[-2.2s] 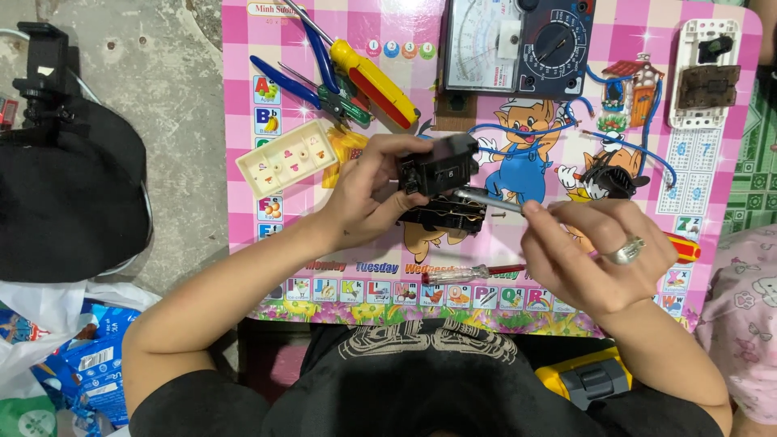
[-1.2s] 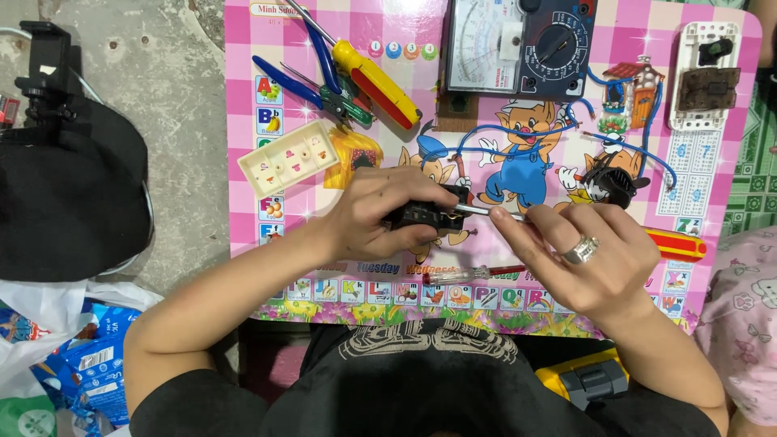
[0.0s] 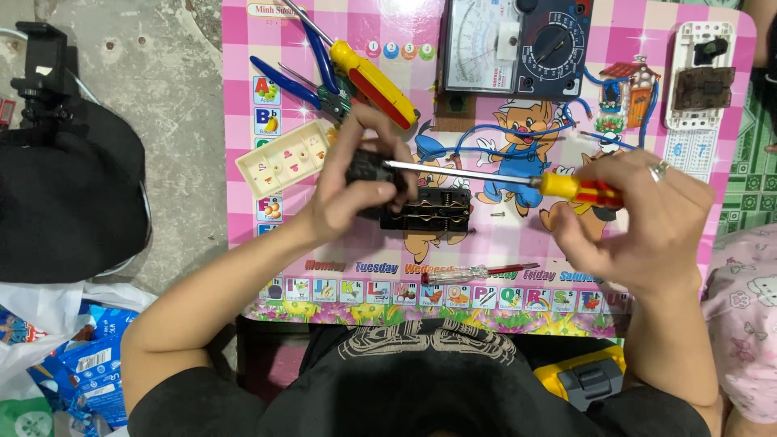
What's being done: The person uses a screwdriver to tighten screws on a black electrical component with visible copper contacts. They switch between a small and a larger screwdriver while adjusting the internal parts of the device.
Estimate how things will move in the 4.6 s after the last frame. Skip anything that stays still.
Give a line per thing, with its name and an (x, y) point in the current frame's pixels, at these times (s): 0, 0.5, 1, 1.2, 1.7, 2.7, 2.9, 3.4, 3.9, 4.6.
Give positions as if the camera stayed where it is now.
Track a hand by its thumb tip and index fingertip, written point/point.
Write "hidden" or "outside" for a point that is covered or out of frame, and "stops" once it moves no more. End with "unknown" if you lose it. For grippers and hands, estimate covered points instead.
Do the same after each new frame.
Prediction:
small black circuit breaker: (374, 177) (366, 183) (373, 192) (373, 194) (374, 188) (374, 182) stops
large yellow and red screwdriver: (524, 181) (520, 206) (532, 216) (531, 216) (532, 197) (532, 190) (522, 192) (524, 188) (526, 185) (528, 195)
left hand: (393, 188)/(388, 153) (373, 138)/(404, 153) (386, 156)/(408, 171) (386, 156)/(404, 175) (388, 147)/(403, 163) (384, 139)/(395, 149) (380, 135)/(387, 151) (378, 134)/(390, 154) (380, 135)/(391, 154) (378, 140)/(398, 160)
right hand: (557, 198)/(581, 177) (633, 219)/(621, 203) (629, 259)/(670, 232) (660, 277)/(636, 207) (650, 209)/(656, 168) (621, 215)/(665, 176) (616, 229)/(615, 178) (615, 206)/(627, 174) (586, 209)/(638, 165) (617, 210)/(638, 158)

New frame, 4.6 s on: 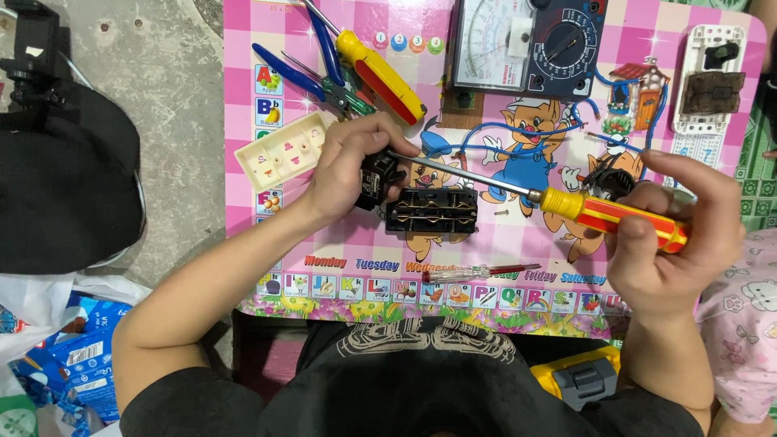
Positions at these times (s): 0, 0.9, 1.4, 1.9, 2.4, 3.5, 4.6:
large yellow and red screwdriver: (535, 197) (535, 192) (535, 208) (540, 231) (538, 221) (529, 208) (532, 192)
left hand: (383, 135)/(403, 157) (382, 137)/(401, 151) (379, 147)/(398, 159) (386, 157)/(399, 168) (384, 152)/(397, 163) (383, 142)/(398, 153) (379, 146)/(386, 166)
right hand: (628, 215)/(649, 162) (609, 195)/(596, 185) (603, 238)/(624, 212) (643, 291)/(703, 280) (663, 285)/(700, 239) (607, 243)/(659, 205) (629, 187)/(620, 175)

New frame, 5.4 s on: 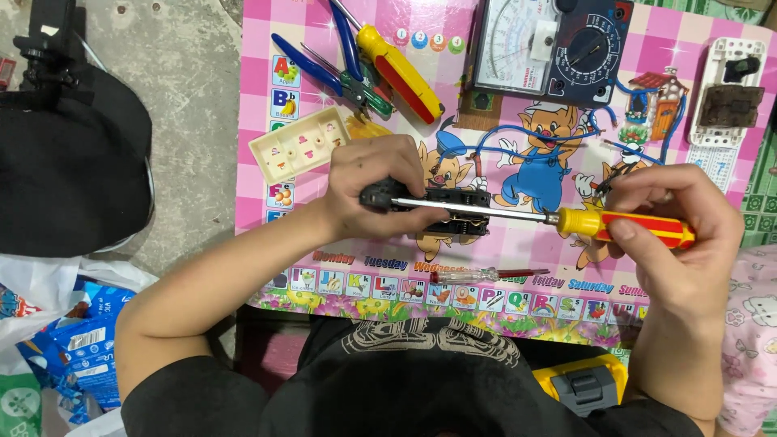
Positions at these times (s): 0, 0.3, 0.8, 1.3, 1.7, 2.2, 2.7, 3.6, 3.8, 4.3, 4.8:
small black circuit breaker: (384, 195) (387, 210) (384, 205) (386, 206) (372, 181) (383, 194) (386, 189) (417, 145) (442, 159) (439, 172) (450, 176)
large yellow and red screwdriver: (549, 218) (548, 213) (546, 200) (552, 204) (531, 199) (549, 206) (550, 207) (595, 174) (572, 213) (548, 199) (535, 212)
left hand: (445, 213)/(421, 193) (455, 228)/(430, 205) (453, 223)/(428, 197) (454, 221)/(425, 199) (438, 188)/(416, 184) (449, 207)/(424, 192) (440, 197)/(423, 184) (420, 161)/(403, 115) (440, 175)/(433, 137) (432, 185)/(440, 144) (430, 188)/(446, 164)
right hand: (613, 217)/(620, 187) (616, 180)/(605, 179) (609, 187)/(615, 148) (616, 191)/(638, 157) (585, 215)/(619, 148) (617, 201)/(660, 154) (629, 185)/(662, 145) (627, 230)/(604, 168) (596, 244)/(565, 200) (542, 200)/(555, 212) (521, 210)/(547, 208)

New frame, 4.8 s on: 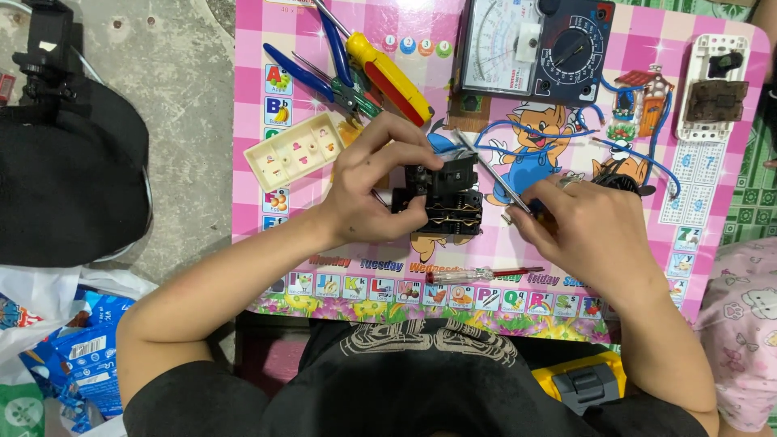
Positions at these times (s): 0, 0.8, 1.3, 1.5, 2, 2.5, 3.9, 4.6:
small black circuit breaker: (441, 176) (447, 178) (451, 182) (466, 184) (471, 185) (440, 170) (439, 179) (449, 176)
large yellow and red screwdriver: (528, 210) (516, 198) (517, 200) (518, 197) stops
left hand: (422, 188)/(436, 164) (426, 190)/(444, 163) (434, 193)/(452, 162) (444, 194)/(458, 167) (444, 195)/(455, 168) (446, 186)/(440, 155) (436, 187)/(454, 160) (448, 186)/(452, 164)
right hand: (515, 208)/(540, 206) (515, 226)/(516, 214) (513, 219)/(522, 218) (509, 213)/(524, 220) (518, 204)/(508, 205) (523, 201)/(501, 207) (512, 209)/(512, 216) (507, 211)/(508, 216)

